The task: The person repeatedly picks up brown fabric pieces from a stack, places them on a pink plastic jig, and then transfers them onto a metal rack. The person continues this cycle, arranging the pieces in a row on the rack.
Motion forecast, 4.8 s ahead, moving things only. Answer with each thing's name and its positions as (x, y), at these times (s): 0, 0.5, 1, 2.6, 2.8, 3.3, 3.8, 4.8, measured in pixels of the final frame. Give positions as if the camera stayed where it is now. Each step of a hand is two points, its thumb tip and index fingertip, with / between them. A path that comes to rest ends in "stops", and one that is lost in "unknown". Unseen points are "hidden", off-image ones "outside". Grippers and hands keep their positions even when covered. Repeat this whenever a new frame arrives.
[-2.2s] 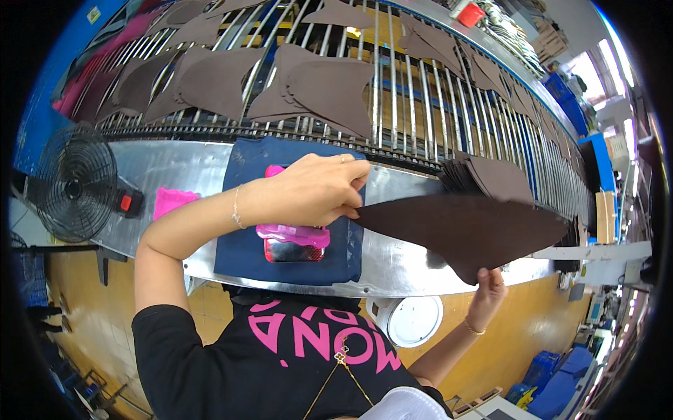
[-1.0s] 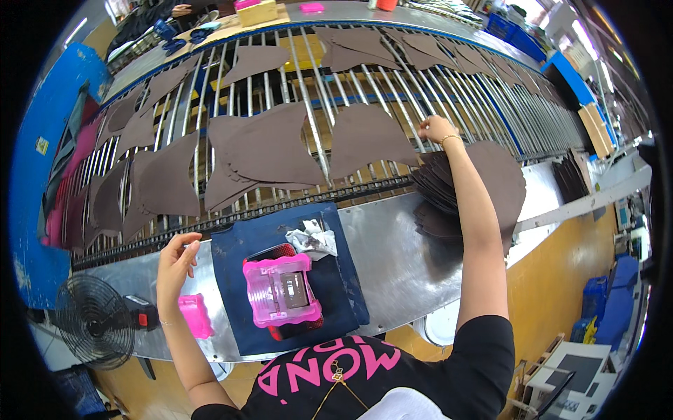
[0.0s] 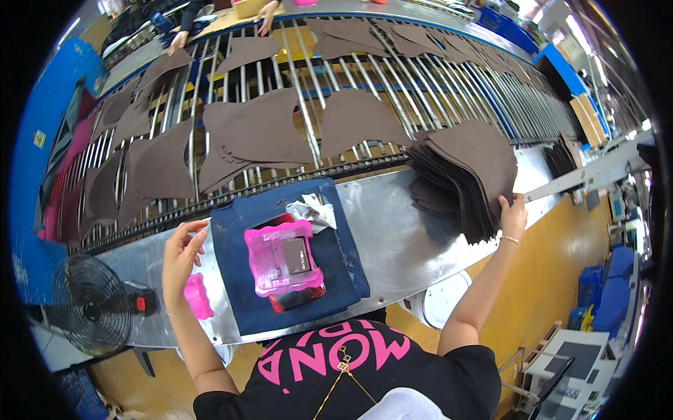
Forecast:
brown fabric piece: (478, 160) (478, 160) (476, 156) (298, 237) (349, 265) (279, 150) (143, 68) (169, 108)
left hand: (204, 234)/(206, 226) (215, 235)/(216, 227) (217, 239)/(218, 232) (211, 261)/(209, 256) (266, 252)/(265, 245) (250, 233)/(235, 207) (175, 251)/(162, 232) (185, 248)/(182, 234)
right hand: (501, 197)/(513, 196) (499, 193)/(510, 194) (501, 191)/(510, 197) (367, 239)/(365, 237) (415, 246)/(412, 241) (468, 161)/(462, 145) (205, 63)/(206, 56) (213, 91)/(213, 84)

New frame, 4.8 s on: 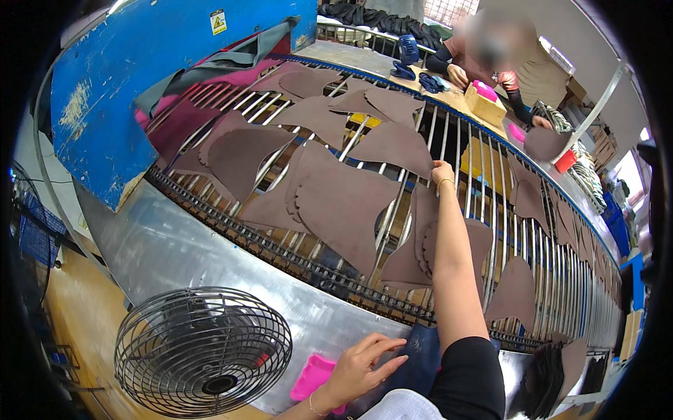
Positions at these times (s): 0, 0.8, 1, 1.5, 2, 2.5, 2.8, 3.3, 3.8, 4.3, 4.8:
brown fabric piece: (393, 147) (418, 160) stops
brown fabric piece: (572, 362) (572, 362) (572, 362) (569, 366) (581, 320) (523, 335) (489, 383) (523, 419) (574, 329) (510, 265) (502, 269)
left hand: (404, 361)/(406, 342) (387, 340)/(392, 326) (380, 338)/(387, 320) (400, 363)/(402, 348) (496, 381)/(500, 351) (420, 410)/(421, 400) (430, 394)/(429, 387) (492, 407)/(494, 403) (528, 355)/(535, 338) (381, 365)/(379, 347) (379, 362)/(377, 346)
right hand: (441, 173)/(441, 164) (567, 361)/(575, 356) (557, 394)/(559, 399) (561, 398)/(567, 397) (575, 391)/(575, 383) (487, 401)/(495, 397) (498, 407)/(504, 404) outside (569, 364)/(573, 352) (499, 291)/(506, 283) (491, 292)/(494, 286)

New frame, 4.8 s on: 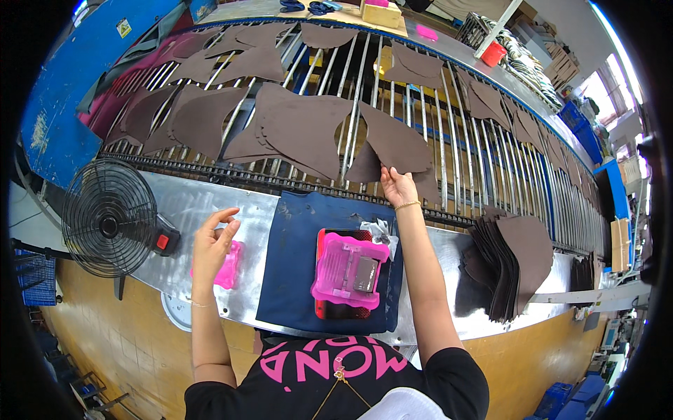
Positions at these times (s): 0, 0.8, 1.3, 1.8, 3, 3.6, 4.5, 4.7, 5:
brown fabric piece: (395, 142) (327, 163) stops
brown fabric piece: (527, 252) (527, 252) (527, 252) (532, 249) (331, 241) (487, 298) (403, 125) (380, 121) (370, 132)
left hand: (237, 224)/(236, 212) (241, 229)/(241, 217) (261, 212)/(262, 201) (254, 221)/(256, 210) (225, 224)/(222, 214) (385, 276)/(385, 271) (395, 104)/(426, 54) (275, 168)/(260, 120) (222, 210)/(195, 177)
right hand: (391, 167)/(396, 162) (435, 200)/(427, 198) (523, 287)/(529, 295) (534, 284)/(539, 284) (397, 270)/(391, 267) (494, 323)/(497, 320) (407, 155)/(407, 151) (390, 151)/(390, 148) (384, 153)/(385, 157)

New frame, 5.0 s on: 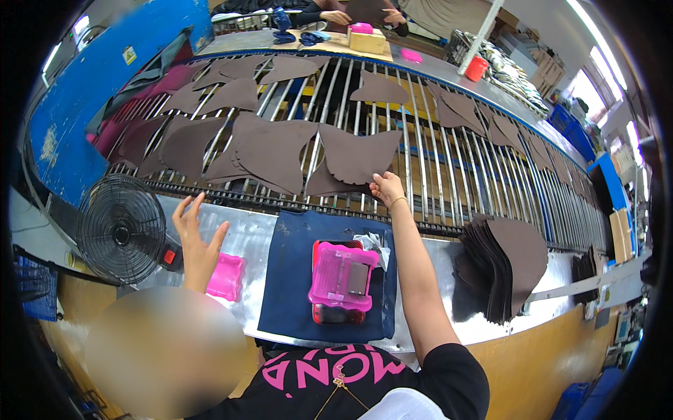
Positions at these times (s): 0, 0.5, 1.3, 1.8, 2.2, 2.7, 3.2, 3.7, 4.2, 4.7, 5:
brown fabric piece: (357, 154) (300, 145) stops
brown fabric piece: (522, 255) (522, 255) (519, 250) (462, 188) (328, 196) (355, 268) (493, 260) (416, 161) (354, 162) (334, 159) (334, 159)
left hand: (225, 225)/(202, 195) (250, 219)/(233, 189) (265, 227)/(249, 195) (324, 232)/(310, 184) (201, 214)/(202, 200) (280, 249)/(277, 240) (419, 283)/(421, 263) (363, 141)/(361, 143) (321, 154)/(320, 155) (311, 168)/(299, 149) (296, 180)/(285, 160)
right hand: (372, 173)/(373, 177) (499, 247)/(507, 248) (518, 281)/(527, 287) (497, 252)/(496, 243) (365, 261)/(370, 248) (417, 290)/(406, 281) (528, 307)/(528, 301) (533, 285)/(544, 286) (515, 293)/(524, 299) stops

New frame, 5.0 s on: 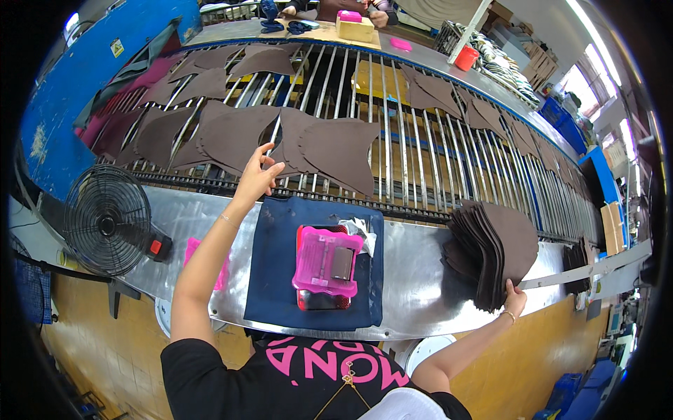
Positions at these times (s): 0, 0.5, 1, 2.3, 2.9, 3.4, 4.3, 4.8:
brown fabric piece: (512, 237) (527, 229) (425, 139) (380, 259) (442, 191) (279, 58) (260, 87) (260, 87)
left hand: (282, 165)/(271, 145) (313, 171)/(311, 152) (370, 179)/(366, 155) (288, 235)/(289, 231) (337, 220)/(336, 210) (223, 203)/(220, 187) (223, 215)/(218, 198) (227, 207)/(225, 194)
right hand: (507, 280)/(512, 288) (529, 269)/(535, 263) (515, 215)/(512, 183) (409, 286)/(410, 280) (507, 255)/(510, 240) (338, 85)/(339, 76) (320, 105)/(324, 101) (508, 266)/(517, 279)

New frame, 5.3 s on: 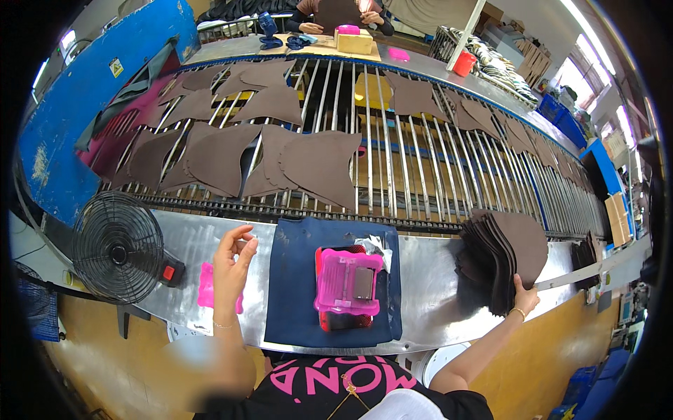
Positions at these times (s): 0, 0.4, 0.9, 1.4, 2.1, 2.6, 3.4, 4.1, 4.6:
brown fabric piece: (523, 245) (523, 245) (523, 245) (523, 245) (546, 208) (404, 139) (362, 245) (496, 249) (390, 163)
left hand: (256, 242)/(251, 229) (270, 246)/(265, 233) (286, 250)/(280, 237) (291, 250)/(287, 237) (312, 236)/(309, 218) (337, 238)/(341, 224) (245, 244)/(244, 239) (393, 268)/(392, 262) (261, 242)/(260, 227)
right hand: (514, 276)/(534, 288) (515, 274)/(532, 288) (517, 273)/(531, 290) (519, 276)/(531, 289) (548, 256)/(550, 246) (508, 219)/(498, 204) (400, 279)/(399, 272) (521, 287)/(521, 272) (434, 194)/(433, 187)

